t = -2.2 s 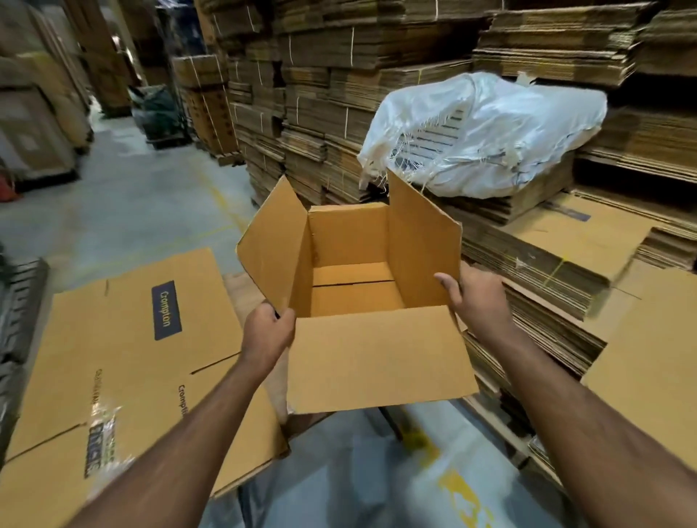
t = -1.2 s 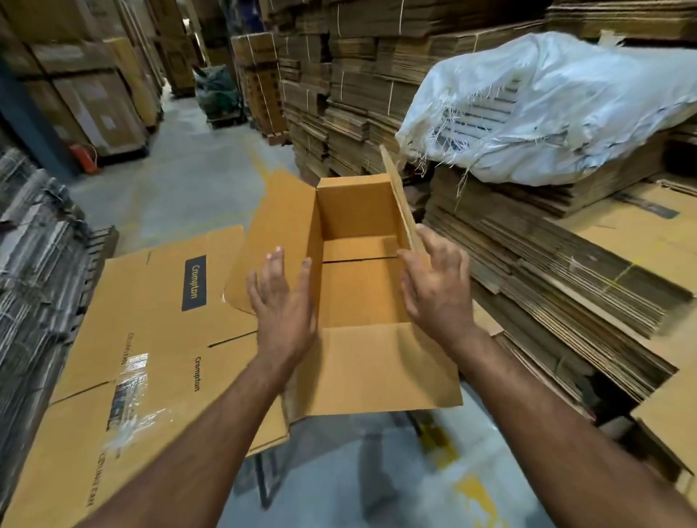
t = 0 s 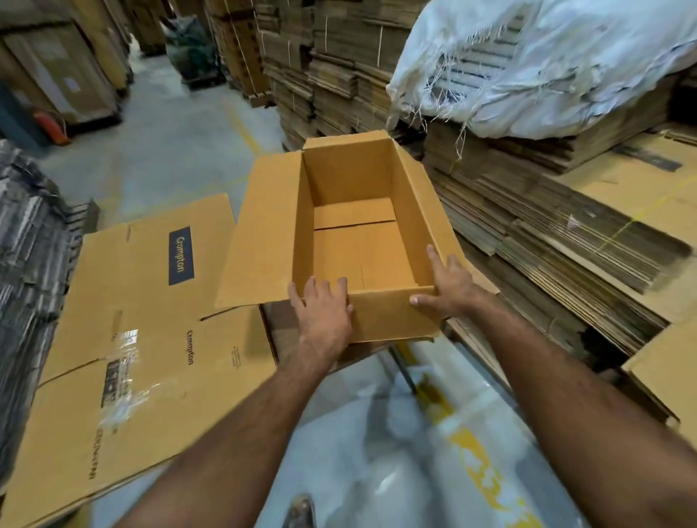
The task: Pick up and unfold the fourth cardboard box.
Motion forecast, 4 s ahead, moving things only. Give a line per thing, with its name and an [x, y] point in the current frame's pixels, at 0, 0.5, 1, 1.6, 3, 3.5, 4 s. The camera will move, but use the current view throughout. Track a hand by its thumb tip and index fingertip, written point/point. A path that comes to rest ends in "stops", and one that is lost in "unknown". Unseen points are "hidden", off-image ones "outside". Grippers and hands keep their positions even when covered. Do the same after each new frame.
brown Crompton cardboard box: [357, 245] [357, 239] [363, 235] [383, 201] [407, 213] [432, 204] [355, 172]
left hand: [349, 304]/[341, 278] [389, 302]/[372, 300] [385, 281]/[377, 290] [313, 187]/[344, 188] [339, 263]/[375, 258] [369, 252]/[407, 239] [335, 260]/[358, 238]
right hand: [410, 301]/[431, 245] [423, 296]/[443, 281] [438, 288]/[503, 269] [409, 207]/[454, 189] [402, 255]/[441, 184] [431, 230]/[458, 151] [354, 230]/[345, 151]

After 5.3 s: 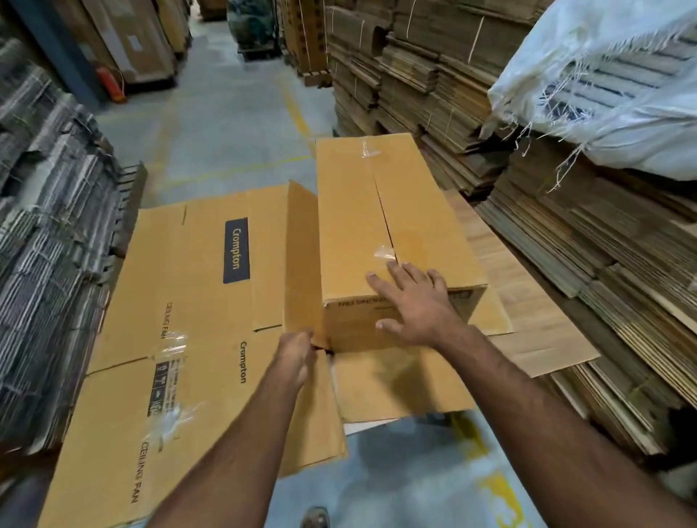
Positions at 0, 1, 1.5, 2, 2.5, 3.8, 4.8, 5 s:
brown Crompton cardboard box: [390, 245] [395, 235] [399, 230] [401, 230] [403, 232] [402, 238] [454, 234] [460, 231]
left hand: [310, 335]/[317, 332] [393, 292]/[361, 255] [399, 291]/[364, 250] [400, 290]/[364, 248] [398, 297]/[365, 248] [403, 294]/[365, 246] [469, 258]/[483, 256] [466, 252]/[476, 248]
right hand: [377, 317]/[371, 266] [410, 268]/[401, 264] [412, 259]/[405, 265] [420, 273]/[415, 278] [428, 310]/[422, 311] [465, 342]/[451, 335] [454, 314]/[499, 266] [499, 306]/[522, 257]

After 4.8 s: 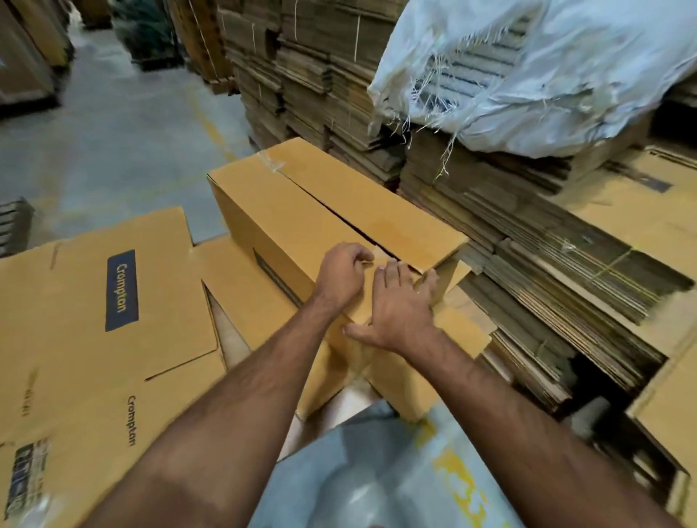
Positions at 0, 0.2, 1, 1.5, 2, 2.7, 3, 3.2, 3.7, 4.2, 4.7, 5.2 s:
brown Crompton cardboard box: [332, 240] [341, 235] [387, 235] [377, 232] [379, 239] [370, 253] [388, 249] [389, 251] [384, 249] [367, 261] stops
left hand: [352, 262]/[367, 257] [351, 255]/[362, 249] [289, 224]/[259, 217] [302, 266]/[276, 259] [303, 267]/[293, 257] [313, 264]/[285, 237] [351, 281]/[312, 247] [346, 306]/[314, 247] [333, 271]/[315, 248] stops
right hand: [342, 322]/[383, 264] [388, 305]/[404, 252] [368, 244]/[377, 227] [324, 260]/[345, 226] [310, 316]/[323, 263] [379, 344]/[355, 288] [379, 268]/[389, 255] [375, 263]/[371, 260] [376, 263]/[373, 268] [361, 326]/[359, 327] [355, 358]/[349, 354] [348, 373]/[344, 372]

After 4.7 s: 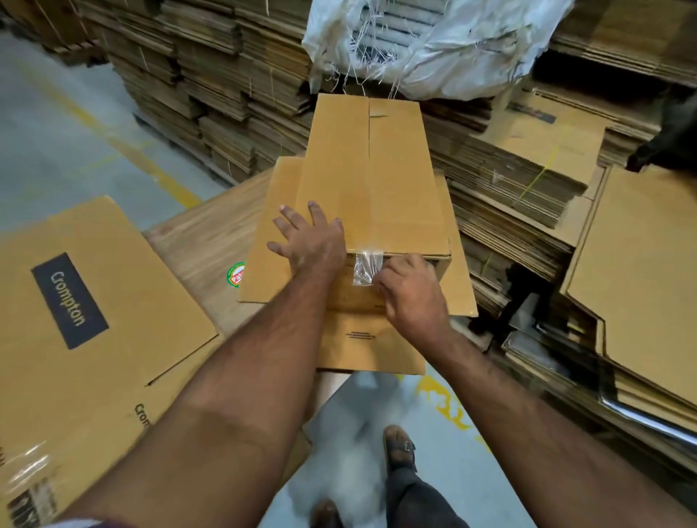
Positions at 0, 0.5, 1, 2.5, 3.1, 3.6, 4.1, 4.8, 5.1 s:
brown Crompton cardboard box: [372, 201] [373, 201] [375, 205] [372, 206] [379, 209] [383, 206] [388, 208] [382, 216] [383, 212]
left hand: [332, 220]/[307, 204] [334, 220]/[308, 204] [341, 218]/[308, 203] [352, 273]/[327, 210] [377, 261]/[331, 225] [383, 255]/[332, 223] [384, 240]/[334, 217] [262, 172]/[251, 176] [251, 174]/[236, 153]
right hand: [384, 288]/[378, 287] [381, 303]/[378, 302] [373, 333]/[370, 328] [387, 262]/[403, 231] [363, 242]/[370, 229] [379, 202]/[390, 193] [479, 229]/[527, 206] [460, 229]/[501, 214] [351, 214]/[362, 173]

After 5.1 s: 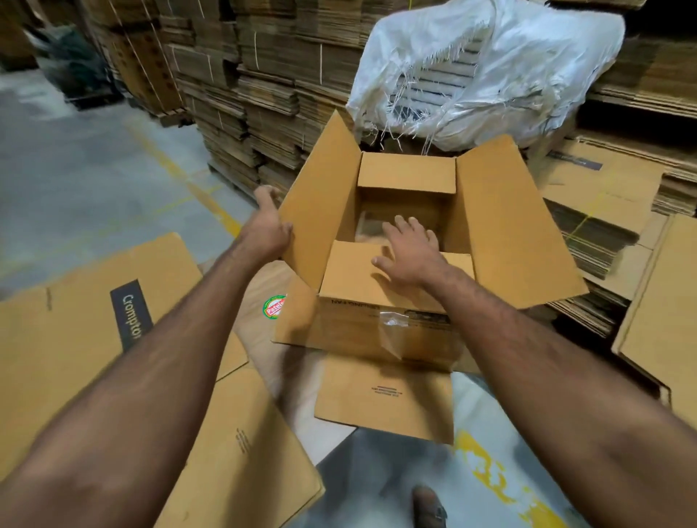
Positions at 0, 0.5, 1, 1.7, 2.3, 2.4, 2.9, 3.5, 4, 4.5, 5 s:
brown Crompton cardboard box: [403, 256] [402, 260] [421, 260] [479, 287] [481, 275] [479, 280] [496, 272] [360, 236] [387, 220] [387, 241] [382, 249]
left hand: [285, 219]/[275, 202] [265, 231]/[295, 216] [319, 238]/[335, 218] [461, 180]/[495, 120] [409, 96]/[437, 46] [395, 87]/[418, 16] [423, 57]/[437, 7] [232, 139]/[207, 134] [383, 148]/[365, 135] [382, 253]/[356, 266] [380, 260]/[375, 259]
right hand: [372, 256]/[385, 220] [340, 240]/[361, 222] [308, 261]/[347, 227] [514, 145]/[519, 163] outside/[591, 19] outside unknown

